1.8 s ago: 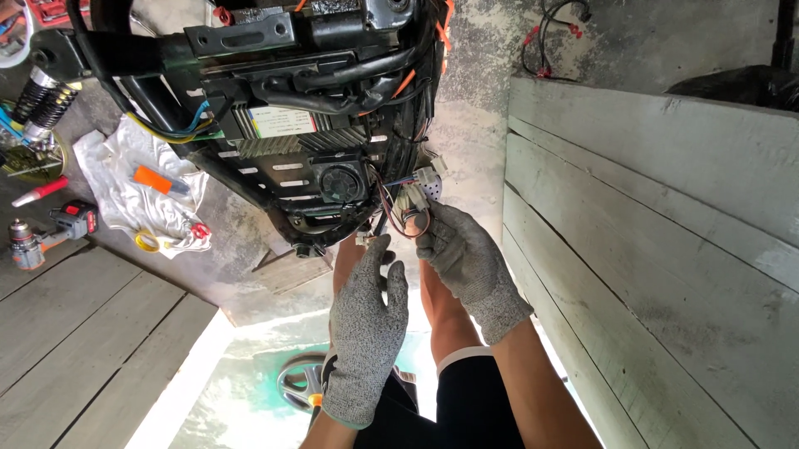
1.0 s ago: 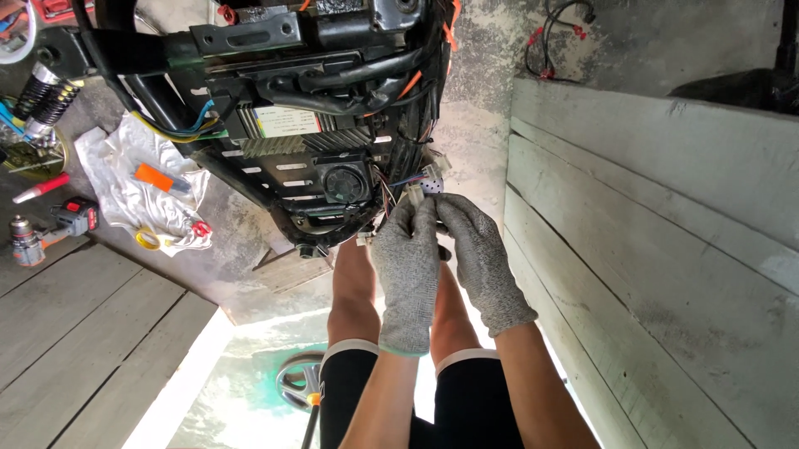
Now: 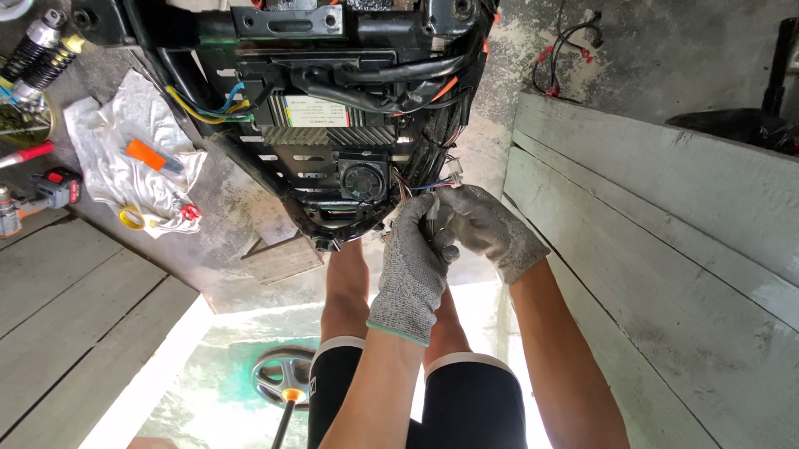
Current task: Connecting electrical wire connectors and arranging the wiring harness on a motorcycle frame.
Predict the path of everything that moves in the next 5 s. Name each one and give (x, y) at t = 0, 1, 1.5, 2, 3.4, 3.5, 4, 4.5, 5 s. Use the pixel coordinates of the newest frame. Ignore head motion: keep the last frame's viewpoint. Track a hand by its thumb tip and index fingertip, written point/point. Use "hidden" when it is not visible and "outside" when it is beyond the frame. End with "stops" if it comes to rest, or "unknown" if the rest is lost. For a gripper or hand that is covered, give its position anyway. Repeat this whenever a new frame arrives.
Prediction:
wiring harness with plastic connectors: (422, 191) (419, 190) (413, 200) (420, 189) (428, 195) (427, 195) (419, 184) (421, 186) (402, 187)
black sleeved cable with white plugs: (408, 217) (408, 217) (408, 217) (408, 217) hidden hidden hidden hidden (419, 189)
left hand: (425, 200)/(432, 201) (420, 204)/(429, 216) (413, 248)/(405, 232) (314, 140)/(315, 137) (424, 219)/(440, 234) (423, 215)/(436, 234) (411, 209)/(422, 224) (430, 248)/(444, 265) (364, 241)/(379, 238)
right hand: (454, 203)/(438, 206) (438, 190)/(424, 200) (450, 182)/(433, 192) (451, 207)/(438, 188) (447, 217)/(434, 212) (439, 213)/(437, 214) (423, 208)/(421, 210) (446, 182)/(436, 181) (397, 226)/(400, 210)

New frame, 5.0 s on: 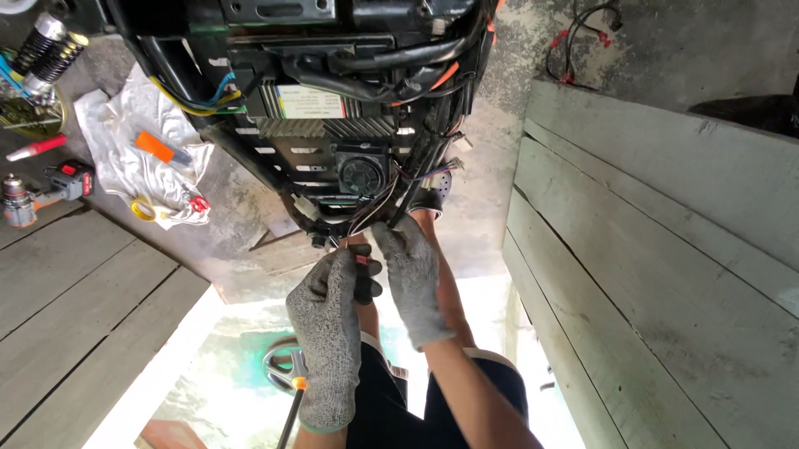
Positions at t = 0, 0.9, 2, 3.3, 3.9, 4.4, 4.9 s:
wiring harness with plastic connectors: (390, 197) (424, 197) (417, 187) (415, 183) (433, 188) (434, 193) (427, 188)
black sleeved cable with white plugs: (407, 200) (464, 201) (376, 155) (375, 143) stops
left hand: (346, 257)/(363, 253) (400, 212)/(411, 198) (329, 167)/(316, 157) (310, 207)/(300, 197) (391, 198)/(392, 189) (444, 286)/(447, 270) (418, 230)/(414, 214)
right hand: (385, 237)/(389, 219) (488, 249)/(462, 253) (410, 218)/(422, 201) (451, 253)/(447, 236) (449, 232)/(456, 216) (462, 249)/(449, 246) (422, 204)/(433, 196)

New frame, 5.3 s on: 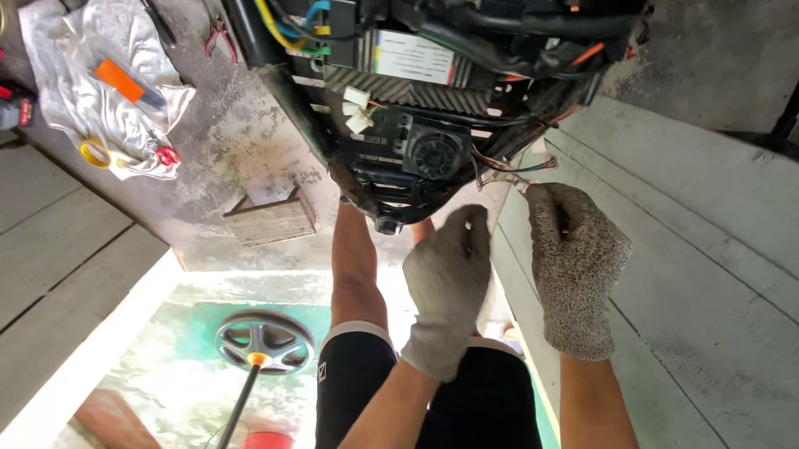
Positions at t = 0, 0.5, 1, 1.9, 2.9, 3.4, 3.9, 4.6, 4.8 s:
wiring harness with plastic connectors: (502, 172) (497, 179) (496, 187) (517, 201) (546, 213) (542, 226) (563, 220) stops
left hand: (485, 216)/(473, 197) (488, 223)/(492, 192) (466, 242)/(468, 215) (481, 252)/(450, 191) (496, 280)/(492, 235) (539, 278)/(540, 248) (543, 265)/(527, 252) (593, 196)/(594, 190) (586, 187)/(596, 178)
right hand: (535, 193)/(536, 191) (540, 193)/(548, 187) (555, 195)/(560, 191) (540, 236)/(548, 238) (574, 245)/(579, 216) (571, 225)/(556, 202) (575, 229)/(585, 211) (538, 235)/(543, 215) (538, 235)/(546, 215)

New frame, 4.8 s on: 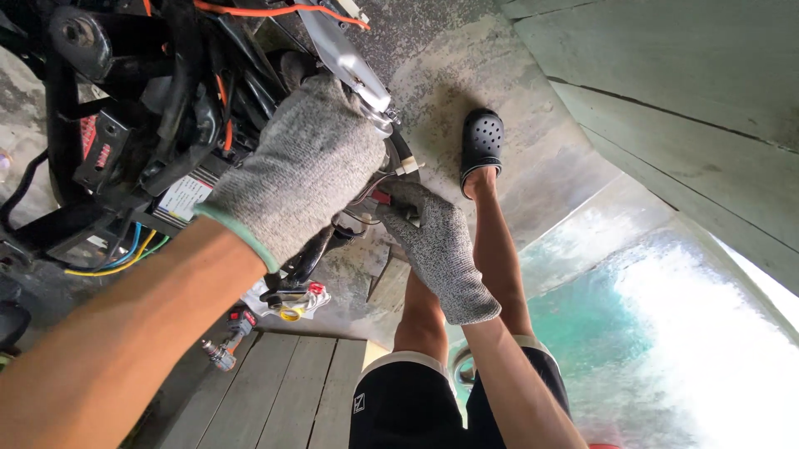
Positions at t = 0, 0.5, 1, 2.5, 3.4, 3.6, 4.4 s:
left hand: (340, 159)/(344, 141) (338, 151)/(336, 143) (372, 152)/(367, 136) (369, 161)/(365, 154) (368, 166)/(362, 151) (367, 166)/(364, 147) (360, 157)/(361, 149)
right hand: (381, 215)/(382, 187) (378, 211)/(387, 185) (384, 205)/(391, 180) (389, 199)/(396, 174) (396, 186)/(398, 166) (393, 187)/(395, 163) (412, 186)/(407, 169)

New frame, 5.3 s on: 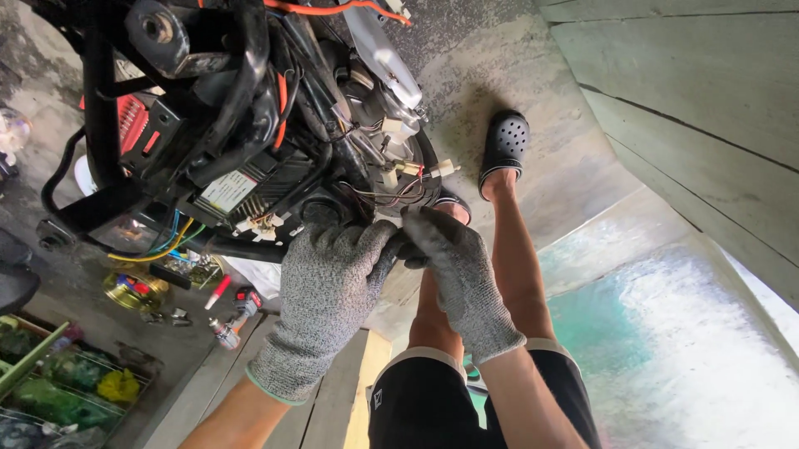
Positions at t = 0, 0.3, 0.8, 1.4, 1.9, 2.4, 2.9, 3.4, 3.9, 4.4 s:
wiring harness with plastic connectors: (397, 185) (395, 194) (401, 195) (404, 209) (397, 215) (406, 216) (406, 211) (408, 209) (425, 193) (426, 174)
left hand: (391, 254)/(386, 229) (362, 239)/(360, 202) (405, 122)/(395, 93) (417, 184)/(420, 159) (415, 196)/(412, 166) (414, 186)/(419, 164) (410, 164)/(429, 169) (409, 166)/(432, 163) (395, 166)/(425, 150) (392, 153)/(396, 144)
right hand: (441, 231)/(430, 221) (409, 240)/(415, 217) (420, 215)/(424, 192) (423, 205)/(425, 192) (422, 208)/(433, 189) (433, 204)/(444, 184) (430, 204)/(438, 183) (434, 201)/(442, 181) (454, 187)/(452, 172) (458, 204)/(469, 177)

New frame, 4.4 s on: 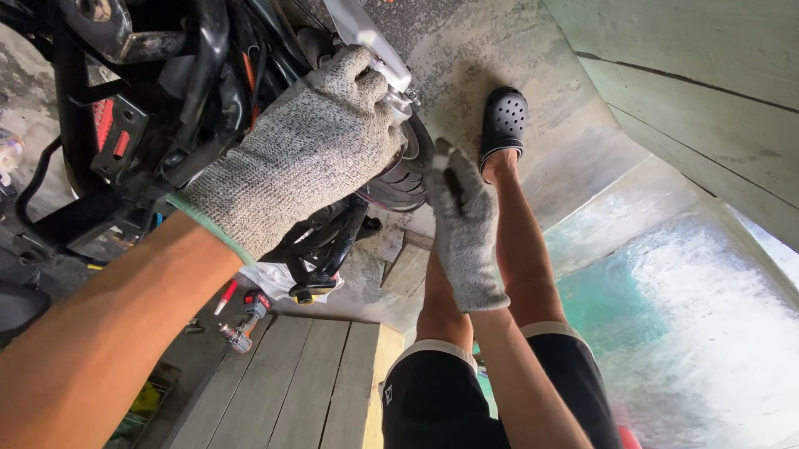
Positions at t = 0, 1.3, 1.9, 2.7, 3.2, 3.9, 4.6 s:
wiring harness with plastic connectors: (397, 152) (384, 170) (383, 171) (382, 173) (380, 172) (379, 180) (392, 182)
left hand: (357, 134)/(360, 122) (372, 103)/(368, 90) (352, 166)/(362, 151) (354, 169)/(364, 154) (336, 165)/(345, 158) (332, 157)/(343, 140) (354, 160)/(363, 151)
right hand: (438, 181)/(447, 151) (396, 220)/(397, 199) (400, 205)/(408, 178) (394, 202)/(405, 178) (390, 198)/(406, 178) (389, 204)/(404, 181) (386, 208)/(398, 191)

